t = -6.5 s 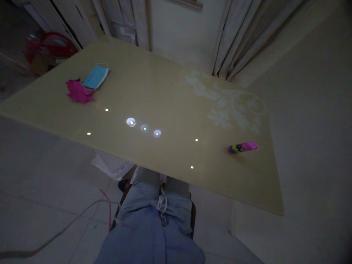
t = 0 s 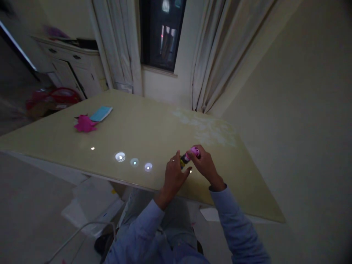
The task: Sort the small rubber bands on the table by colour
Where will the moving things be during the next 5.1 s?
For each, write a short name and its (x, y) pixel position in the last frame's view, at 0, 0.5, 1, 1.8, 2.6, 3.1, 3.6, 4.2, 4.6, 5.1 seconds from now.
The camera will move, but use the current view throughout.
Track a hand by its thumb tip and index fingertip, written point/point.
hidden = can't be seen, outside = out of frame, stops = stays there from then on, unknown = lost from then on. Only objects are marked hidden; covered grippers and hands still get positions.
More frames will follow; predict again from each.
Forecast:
clear plastic rubber band tube: (186, 158) (159, 164) (153, 163) (149, 154) (138, 152) (128, 131) (126, 133) (133, 143) stops
pink plastic cap: (196, 152) (166, 158) (160, 157) (158, 151) (157, 155) (167, 160) (177, 155) stops
left hand: (189, 167)/(180, 152) (163, 170)/(162, 167) (154, 171)/(154, 163) (134, 150)/(141, 159) (133, 145)/(132, 146) (133, 135)/(126, 128) (116, 128)/(121, 131) (124, 140)/(126, 141) stops
right hand: (189, 150)/(191, 152) (163, 160)/(160, 158) (154, 157)/(156, 159) (160, 153)/(158, 155) (158, 160)/(157, 154) (167, 165)/(165, 158) (174, 157)/(174, 150) (141, 155)/(141, 146) (137, 152)/(138, 145) (139, 150)/(137, 147)

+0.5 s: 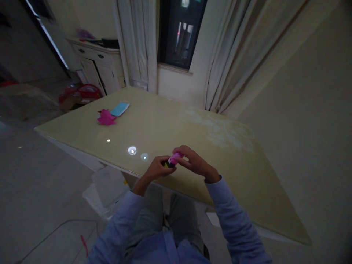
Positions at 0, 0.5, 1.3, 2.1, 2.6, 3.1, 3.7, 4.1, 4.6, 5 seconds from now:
clear plastic rubber band tube: (171, 161) (164, 160) (162, 150) (151, 147) (143, 126) (141, 129) (146, 139) stops
pink plastic cap: (179, 156) (173, 155) (172, 148) (170, 153) (179, 159) (189, 155) stops
left hand: (175, 168)/(174, 165) (166, 168)/(166, 160) (148, 145)/(154, 155) (148, 140)/(146, 142) (148, 131)/(141, 123) (133, 123)/(137, 126) (139, 135)/(141, 136) (141, 138)/(141, 139) (142, 136)/(142, 138) (143, 136)/(143, 138)
right hand: (177, 158)/(173, 155) (167, 155)/(168, 156) (172, 150)/(171, 153) (171, 157)/(169, 152) (179, 163)/(177, 156) (186, 156)/(186, 149) (154, 151)/(154, 142) (151, 148)/(151, 141) (153, 146)/(150, 143) (154, 146)/(152, 145)

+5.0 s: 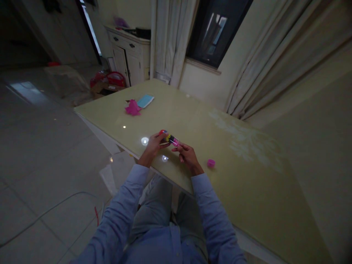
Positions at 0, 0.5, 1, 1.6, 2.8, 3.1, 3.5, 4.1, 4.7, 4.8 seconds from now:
clear plastic rubber band tube: (169, 138) (169, 137) (163, 131) (166, 128) (167, 134) (167, 135) (165, 129) (167, 133) (167, 137) (168, 137)
left hand: (168, 134)/(167, 135) (168, 133)/(167, 134) (168, 131)/(164, 127) (163, 122)/(162, 124) (165, 127)/(164, 130) (166, 129)/(164, 131) (171, 131)/(166, 124) (165, 128)/(163, 130) (166, 131)/(164, 132) (167, 131)/(165, 132)
right hand: (178, 146)/(174, 144) (177, 144)/(175, 144) (179, 144)/(180, 142) (176, 140)/(176, 136) (175, 144)/(171, 141) (176, 144)/(175, 144) (178, 144)/(178, 139) (173, 142)/(172, 134) (174, 149)/(170, 140) (176, 148)/(171, 140)

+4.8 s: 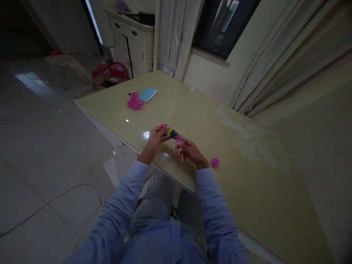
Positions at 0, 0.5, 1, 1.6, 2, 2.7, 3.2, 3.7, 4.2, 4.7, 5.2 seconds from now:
clear plastic rubber band tube: (171, 133) (172, 128) (172, 122) (174, 126) (174, 128) (173, 125) (173, 120) (177, 126) (177, 127) (177, 124) (179, 126)
left hand: (170, 127)/(168, 128) (174, 124)/(170, 123) (178, 127)/(174, 115) (175, 121)/(173, 121) (176, 124)/(174, 124) (172, 119)/(169, 119) (180, 121)/(174, 114) (179, 120)/(176, 122) (181, 122)/(177, 122) (179, 119)/(174, 118) (183, 122)/(179, 121)
right hand: (179, 145)/(175, 136) (179, 141)/(178, 138) (182, 137)/(182, 134) (180, 136)/(176, 130) (179, 138)/(177, 131) (184, 135)/(184, 135) (182, 135)/(182, 133) (186, 135)/(179, 128) (186, 136)/(179, 130) (187, 135)/(184, 134) (189, 135)/(181, 129)

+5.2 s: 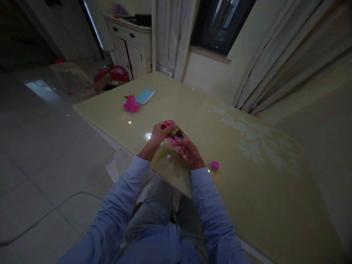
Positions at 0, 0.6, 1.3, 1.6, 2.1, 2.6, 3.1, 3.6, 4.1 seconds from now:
clear plastic rubber band tube: (173, 129) (174, 131) (168, 124) (174, 123) (170, 124) (173, 129) (172, 133) (169, 133) (168, 126)
left hand: (177, 125)/(174, 123) (177, 126)/(174, 126) (174, 123)/(169, 118) (180, 126)/(176, 115) (174, 120)/(169, 117) (174, 123)/(170, 126) (178, 128)/(173, 129) (169, 124)/(166, 127) (173, 125)/(168, 120)
right hand: (183, 138)/(177, 131) (183, 140)/(176, 135) (181, 140)/(182, 137) (182, 138)/(181, 135) (183, 139)/(185, 138) (177, 143)/(177, 132) (174, 149)/(173, 134) (178, 144)/(175, 138) (181, 139)/(181, 139)

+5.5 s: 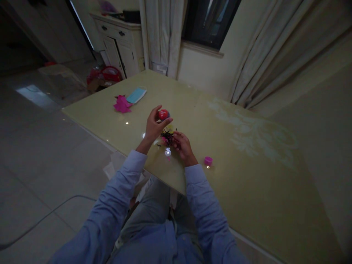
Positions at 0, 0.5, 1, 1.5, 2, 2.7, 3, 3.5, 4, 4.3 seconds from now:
clear plastic rubber band tube: (163, 117) (172, 121) stops
left hand: (173, 120)/(164, 106) (177, 126)/(171, 112) (177, 128)/(175, 116) (177, 128)/(174, 116) (178, 127)/(176, 115) (178, 126)/(176, 113) stops

